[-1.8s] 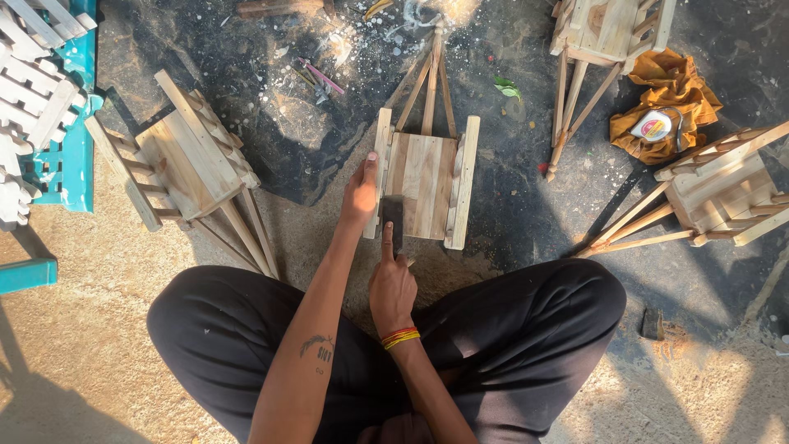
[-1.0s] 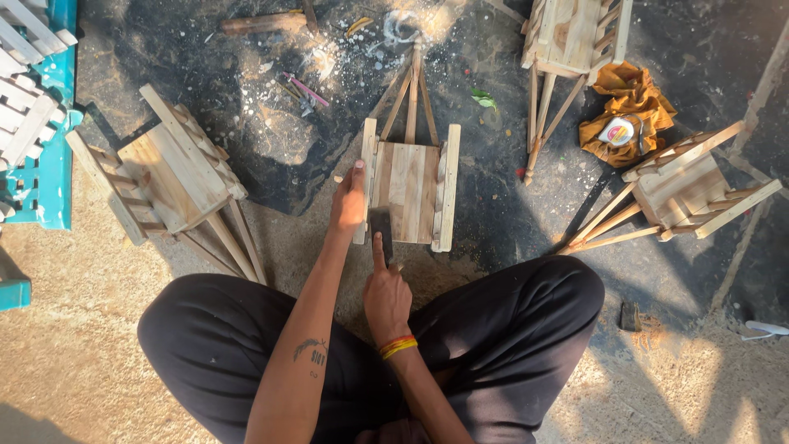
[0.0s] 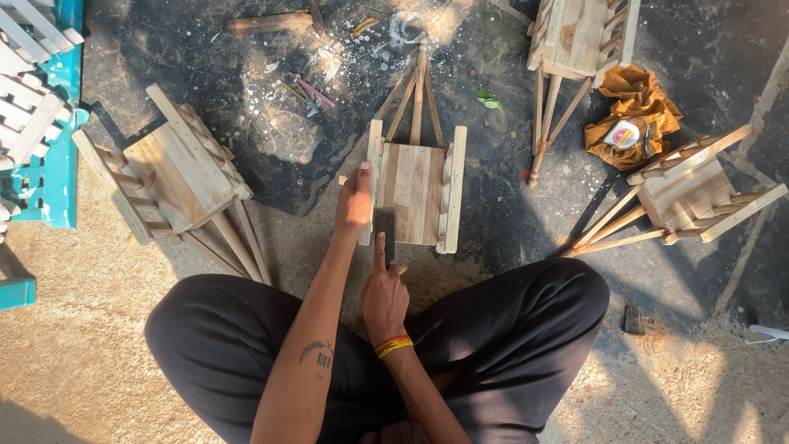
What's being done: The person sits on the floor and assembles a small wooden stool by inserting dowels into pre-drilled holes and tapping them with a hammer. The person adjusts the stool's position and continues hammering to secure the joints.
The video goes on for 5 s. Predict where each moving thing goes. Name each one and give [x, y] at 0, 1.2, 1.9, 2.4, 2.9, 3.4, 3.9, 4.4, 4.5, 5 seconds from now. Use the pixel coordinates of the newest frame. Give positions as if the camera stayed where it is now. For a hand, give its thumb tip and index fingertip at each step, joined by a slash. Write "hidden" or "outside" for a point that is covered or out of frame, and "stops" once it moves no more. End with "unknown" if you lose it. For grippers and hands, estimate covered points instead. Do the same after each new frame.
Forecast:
wide chisel with wooden handle: [386, 263] [385, 277] [383, 276] [384, 274] [386, 280] [384, 259] [385, 262] [387, 263] [387, 268] [408, 263]
left hand: [363, 165]/[363, 167] [368, 163]/[370, 168] [367, 165]/[372, 171] [366, 164]/[369, 167] [366, 166]/[367, 166] [366, 166]/[367, 166] [366, 166]/[365, 166] [365, 164]/[367, 166] [366, 164]/[368, 167] [362, 185]/[370, 172]
right hand: [377, 273]/[385, 233] [384, 257]/[385, 264] [381, 254]/[382, 257] [380, 256]/[379, 260] [384, 257]/[389, 246] [381, 241]/[381, 241] [382, 240]/[381, 245] [384, 245]/[386, 240] [383, 246]/[389, 240] [403, 254]/[407, 237]

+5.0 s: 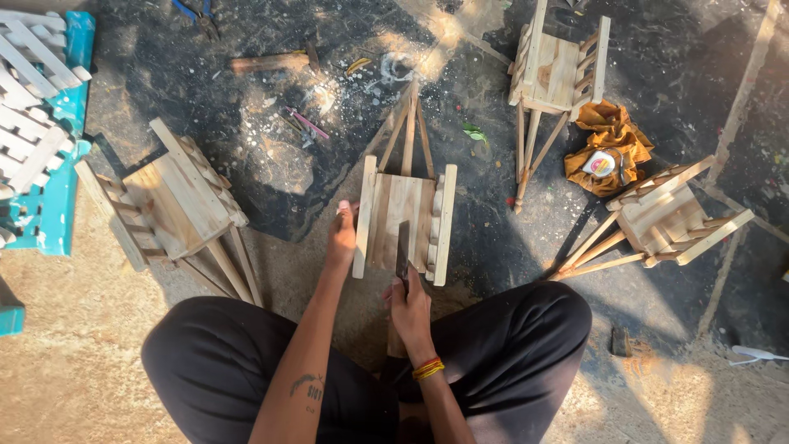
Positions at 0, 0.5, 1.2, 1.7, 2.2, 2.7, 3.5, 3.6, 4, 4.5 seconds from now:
small wooden model cart: [402, 220] [400, 214] [391, 213] [393, 207] [402, 204] [411, 216] [402, 221] stops
wide chisel with wooden handle: [401, 287] [402, 280] [383, 299] [380, 295] [414, 271] [410, 288] [396, 294] [397, 295] [389, 300] [393, 304]
left hand: [355, 211]/[363, 199] [367, 247]/[347, 217] [358, 222]/[349, 212] [323, 236]/[307, 225] [376, 234]/[373, 238] [353, 238]/[345, 232] [358, 228]/[366, 238] [358, 226]/[365, 237] [356, 225]/[372, 241] [359, 223]/[372, 240]
right hand: [396, 278]/[399, 262] [393, 293]/[404, 255] [374, 307]/[404, 270] [368, 309]/[397, 275] [406, 287]/[417, 254] [424, 298]/[410, 278] [387, 265]/[380, 272] [389, 264]/[380, 271] [379, 260]/[381, 262] [380, 267]/[380, 266]

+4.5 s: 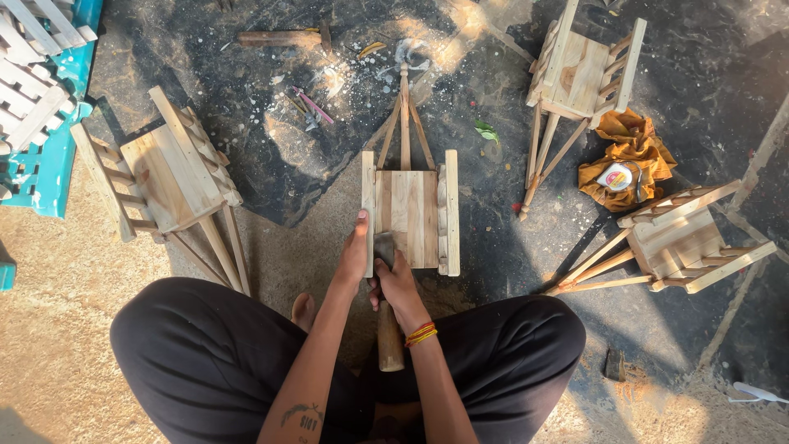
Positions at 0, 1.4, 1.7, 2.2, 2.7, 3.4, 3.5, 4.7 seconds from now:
small wooden model cart: [407, 215] [406, 215] [406, 215] [407, 214] [406, 214] [407, 210] [409, 209] [420, 264]
wide chisel with wooden handle: [387, 298] [387, 297] [385, 299] [388, 294] [393, 294] [406, 304] [404, 306] [439, 302]
left hand: [361, 213]/[374, 231] [360, 213]/[379, 235] [360, 215]/[377, 239] [360, 214]/[376, 235] [360, 212]/[378, 232] [364, 207]/[375, 215] [365, 203]/[375, 211] [412, 225]/[403, 220]
right hand: [377, 260]/[378, 259] [375, 256]/[377, 259] [374, 255]/[374, 257] [375, 254]/[378, 257] [377, 255]/[379, 258] [402, 263]/[398, 254] [398, 264]/[398, 250] [408, 270]/[414, 242]

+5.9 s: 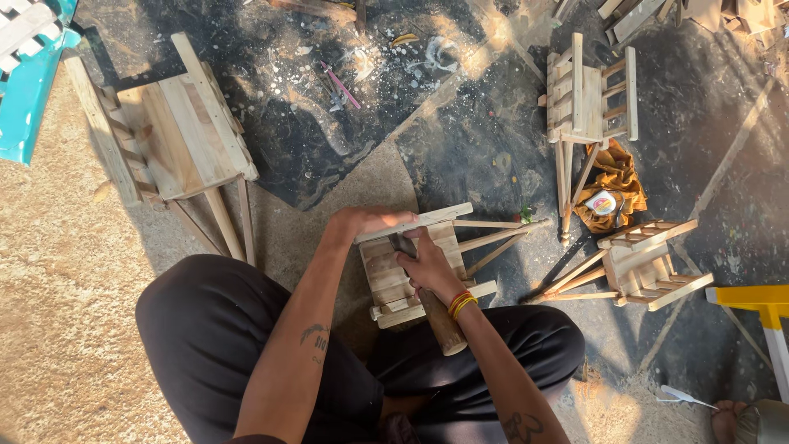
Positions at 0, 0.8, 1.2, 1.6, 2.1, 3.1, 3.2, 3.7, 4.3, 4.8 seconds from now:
small wooden model cart: [418, 265] [418, 261] [417, 256] [408, 250] [394, 253] [396, 252] [396, 250] stops
wide chisel with wooden handle: [427, 292] [432, 285] [432, 278] [464, 271] [442, 261] [443, 249] [447, 252] [437, 289] [418, 279] [411, 275]
left hand: [418, 221]/[403, 220] [416, 219]/[400, 216] [420, 211]/[401, 211] [412, 201]/[400, 203] [391, 205]/[383, 206] [390, 205]/[385, 200] [392, 204]/[386, 200] [382, 210]/[375, 190] [364, 205]/[381, 187] [369, 206]/[375, 195]
right hand: [397, 256]/[409, 237] [398, 252]/[415, 230] [421, 301]/[432, 268] [459, 286]/[464, 260] [446, 278]/[446, 257] [443, 262]/[436, 247] [449, 264]/[443, 249] [427, 301]/[443, 280] [409, 302]/[432, 280] [401, 299]/[421, 274]

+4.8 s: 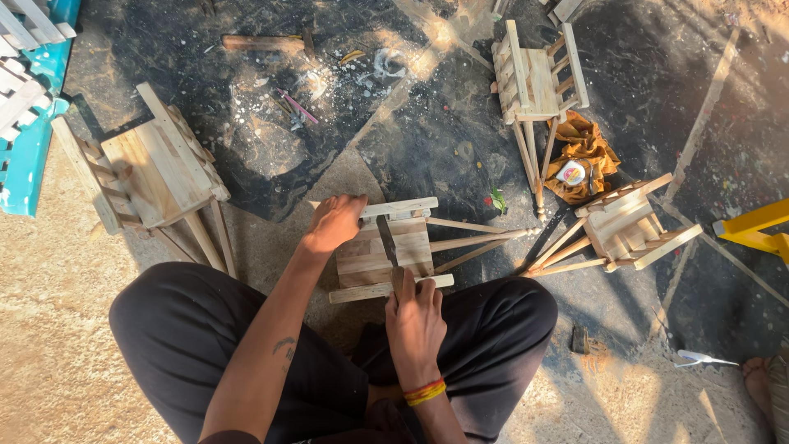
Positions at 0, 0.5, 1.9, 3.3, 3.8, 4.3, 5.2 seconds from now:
small wooden model cart: [387, 250] [390, 251] [391, 246] [354, 188] stops
wide chisel with wooden handle: [398, 274] [388, 271] [455, 311] [440, 308] [442, 310] [441, 313] [418, 320]
left hand: [356, 218]/[360, 206] [365, 226]/[364, 202] [378, 210]/[375, 187] outside/[466, 412] outside unknown
right hand: [393, 299]/[408, 271] [383, 294]/[400, 265] [465, 341]/[474, 317] [450, 344]/[447, 323] [450, 335]/[448, 320] [446, 338]/[443, 321] [417, 348]/[430, 333]

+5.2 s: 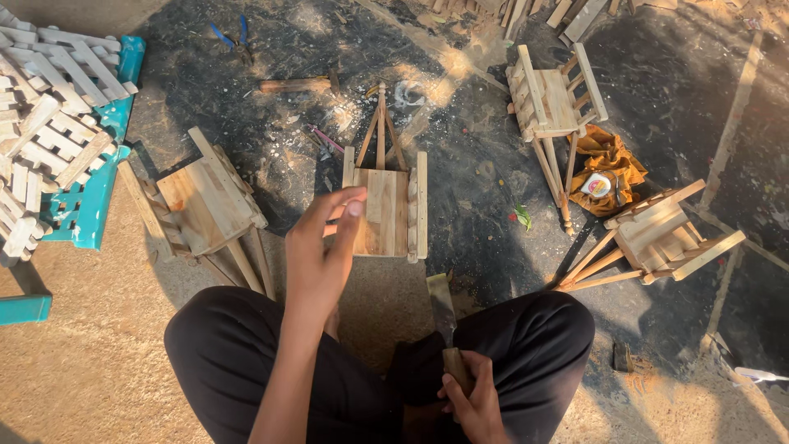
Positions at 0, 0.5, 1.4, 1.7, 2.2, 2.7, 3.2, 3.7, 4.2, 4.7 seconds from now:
small wooden model cart: [382, 207] [398, 214] [383, 206] [373, 186] [370, 190] stops
wide chisel with wooden handle: [449, 342] [452, 342] [448, 327] [433, 293] [432, 295] [415, 302] stops
left hand: [356, 225]/[356, 208] [382, 229]/[373, 225] [353, 206]/[345, 201] [345, 188]/[339, 182] [373, 214]/[382, 170] [373, 242]/[387, 176] [380, 253]/[389, 176] stops
right hand: [449, 370]/[462, 355] [453, 374]/[470, 338] [436, 343]/[449, 307] [428, 314]/[437, 278] [427, 315]/[433, 282] [407, 328]/[418, 287] stops

